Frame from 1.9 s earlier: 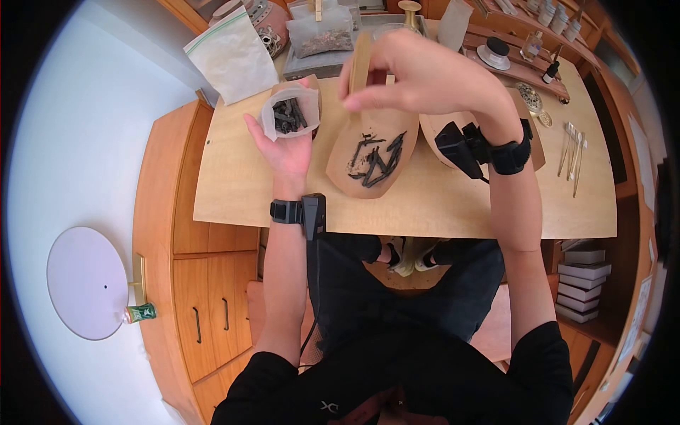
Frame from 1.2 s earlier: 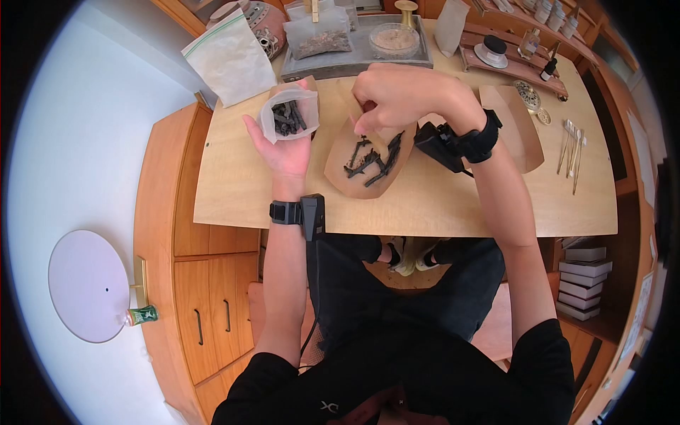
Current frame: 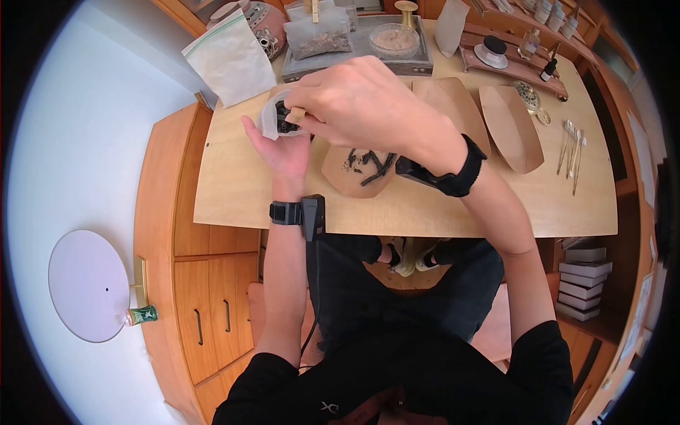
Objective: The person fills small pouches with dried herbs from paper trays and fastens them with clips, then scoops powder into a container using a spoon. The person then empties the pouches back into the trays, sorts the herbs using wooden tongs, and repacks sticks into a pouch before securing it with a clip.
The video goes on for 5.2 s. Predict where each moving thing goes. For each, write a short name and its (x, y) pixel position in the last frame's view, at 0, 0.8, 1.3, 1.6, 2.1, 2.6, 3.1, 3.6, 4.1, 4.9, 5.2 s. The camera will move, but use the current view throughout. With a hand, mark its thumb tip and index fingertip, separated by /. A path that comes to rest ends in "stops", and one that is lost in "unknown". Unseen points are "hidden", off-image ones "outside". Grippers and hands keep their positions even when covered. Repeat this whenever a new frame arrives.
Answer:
wooden tongs: (296, 115) (350, 131) (370, 111) (369, 106) (381, 62) (335, 64) (294, 106) (348, 56) (374, 100) (373, 104) (368, 84)
left hand: (239, 122)/(273, 92) (243, 116)/(283, 87) (241, 117)/(284, 87) (240, 118)/(284, 87) (240, 118)/(283, 86) (240, 121)/(279, 88) (244, 117)/(273, 92) (240, 120)/(285, 87) (241, 117)/(286, 87) unknown
right hand: (304, 114)/(319, 106) (357, 152)/(368, 137) (374, 126)/(386, 108) (373, 120)/(384, 106) (372, 78)/(394, 75) (330, 80)/(351, 70) (300, 108)/(299, 98) (336, 77)/(358, 68) (382, 116)/(381, 107) (374, 114)/(381, 103) (371, 100)/(384, 86)

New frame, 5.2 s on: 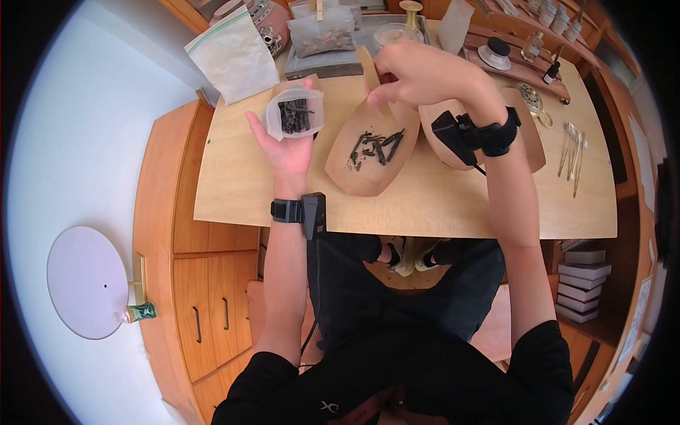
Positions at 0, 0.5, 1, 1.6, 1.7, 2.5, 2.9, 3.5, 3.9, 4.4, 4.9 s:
wooden tongs: (373, 83) (377, 96) (364, 91) (379, 110) (379, 110) (368, 60) (300, 90) (374, 107) (363, 124) (368, 81) (326, 87)
right hand: (376, 99)/(389, 85) (379, 108)/(386, 100) (368, 110)/(379, 98) (381, 123)/(388, 110) (383, 124)/(387, 113) (362, 83)/(373, 74) (300, 106)/(305, 93) (377, 117)/(375, 108) (368, 129)/(372, 119) (371, 103)/(387, 85) (316, 103)/(313, 92)

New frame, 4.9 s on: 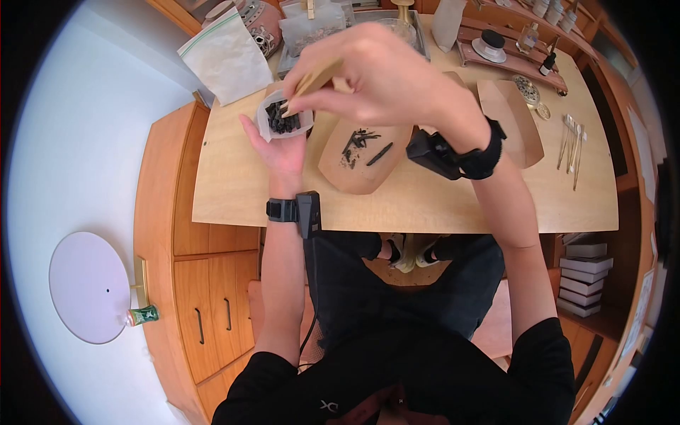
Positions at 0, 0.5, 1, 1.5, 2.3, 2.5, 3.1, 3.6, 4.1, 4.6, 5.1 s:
wooden tongs: (312, 85) (323, 72) (343, 123) (341, 122) (362, 126) (362, 130) (359, 78) (311, 70) (334, 50) (361, 111) (351, 126)
right hand: (303, 102)/(300, 91) (310, 100)/(304, 86) (341, 128)/(354, 112) (340, 130)/(354, 115) (368, 132)/(374, 119) (366, 136)/(370, 126) (359, 103)/(374, 87) (308, 87)/(329, 79) (322, 79)/(346, 67) (366, 123)/(378, 109) (352, 136)/(367, 121)

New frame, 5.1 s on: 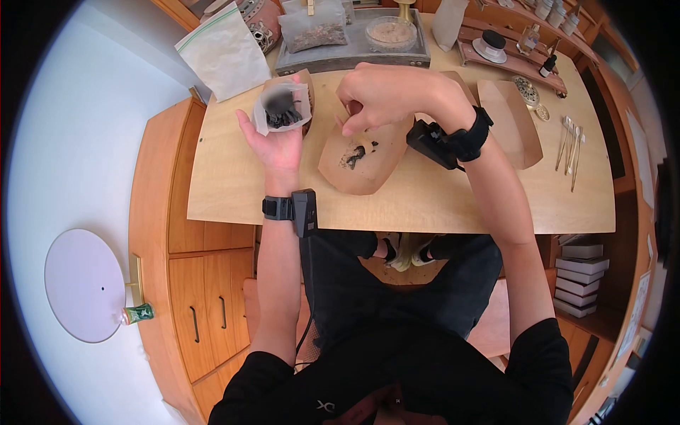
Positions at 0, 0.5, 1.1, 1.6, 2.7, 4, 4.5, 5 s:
wooden tongs: (351, 123) (343, 129) (313, 73) (338, 64) (329, 138) (350, 98) (350, 105) (350, 90)
right hand: (351, 133)/(367, 119) (345, 139)/(360, 122) (308, 95)/(310, 82) (328, 93)/(333, 78) (334, 151)/(344, 138) (354, 114)/(367, 99) (350, 119)/(361, 104) (352, 113)/(368, 95)

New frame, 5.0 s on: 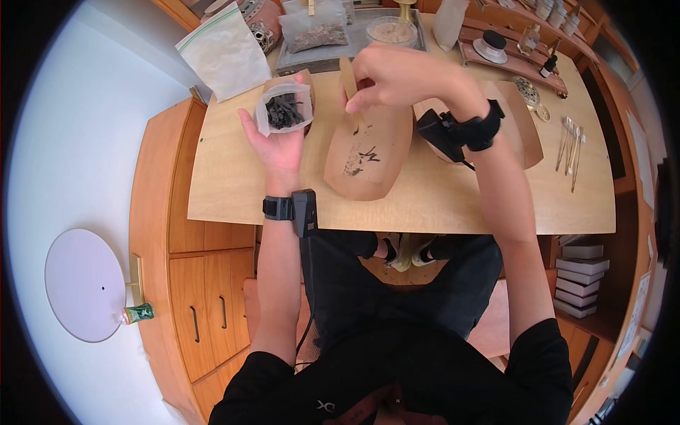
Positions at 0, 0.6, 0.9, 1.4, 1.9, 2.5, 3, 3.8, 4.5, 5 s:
wooden tongs: (351, 90) (315, 73) (388, 23) (566, 150) (534, 167) stops
bunch of dark herb sticks: (363, 158) (363, 158) (363, 158) (363, 158) (363, 158) (363, 158) (363, 158) (363, 158) (360, 162) (355, 147)
right hand: (353, 113)/(369, 95) (307, 93)/(300, 80) (368, 52)/(364, 35) (571, 155)/(573, 141) (554, 186)/(561, 156) (383, 389)/(377, 377) (414, 361)/(412, 345) (394, 206)/(397, 185) (407, 170)/(408, 158) (387, 164)/(384, 159)

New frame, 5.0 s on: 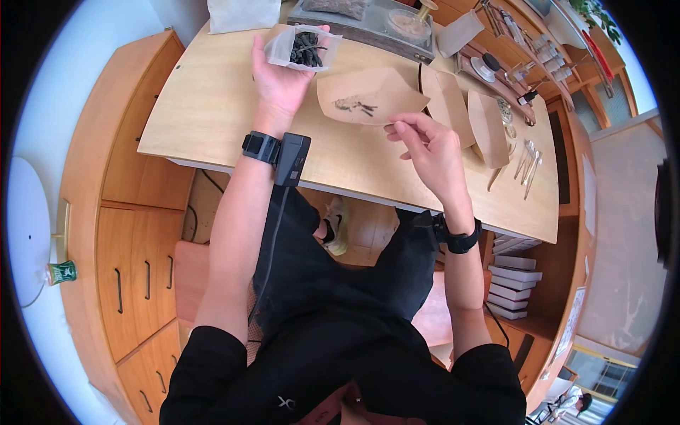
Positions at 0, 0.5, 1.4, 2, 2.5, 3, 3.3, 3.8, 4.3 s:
translucent white pouch of dark sticks: (303, 49) (303, 53) (308, 54) (310, 52) (316, 41) (336, 35) (346, 32) (354, 36) (357, 26)
brown paper tray: (371, 97) (361, 77) (363, 78) (403, 73) (418, 38) (437, 24) (444, 6) outside outside
bunch of dark herb sticks: (357, 106) (347, 87) (348, 90) (380, 80) (384, 42) (400, 27) (383, 29) (368, 35) (367, 41)
left hand: (254, 35)/(306, 24) (255, 35)/(311, 26) (258, 35)/(324, 27) (255, 38)/(315, 25) (275, 28)/(321, 22) (300, 24)/(343, 25) (309, 25)/(355, 31) (312, 27)/(362, 38) (309, 28)/(365, 41)
right hand: (399, 124)/(393, 121) (385, 104)/(380, 100) (371, 91)/(365, 74) (414, 89)/(400, 62) (396, 55)/(409, 30) (396, 45)/(417, 22) (407, 35)/(422, 14) (398, 34)/(409, 1) (430, 18)/outside

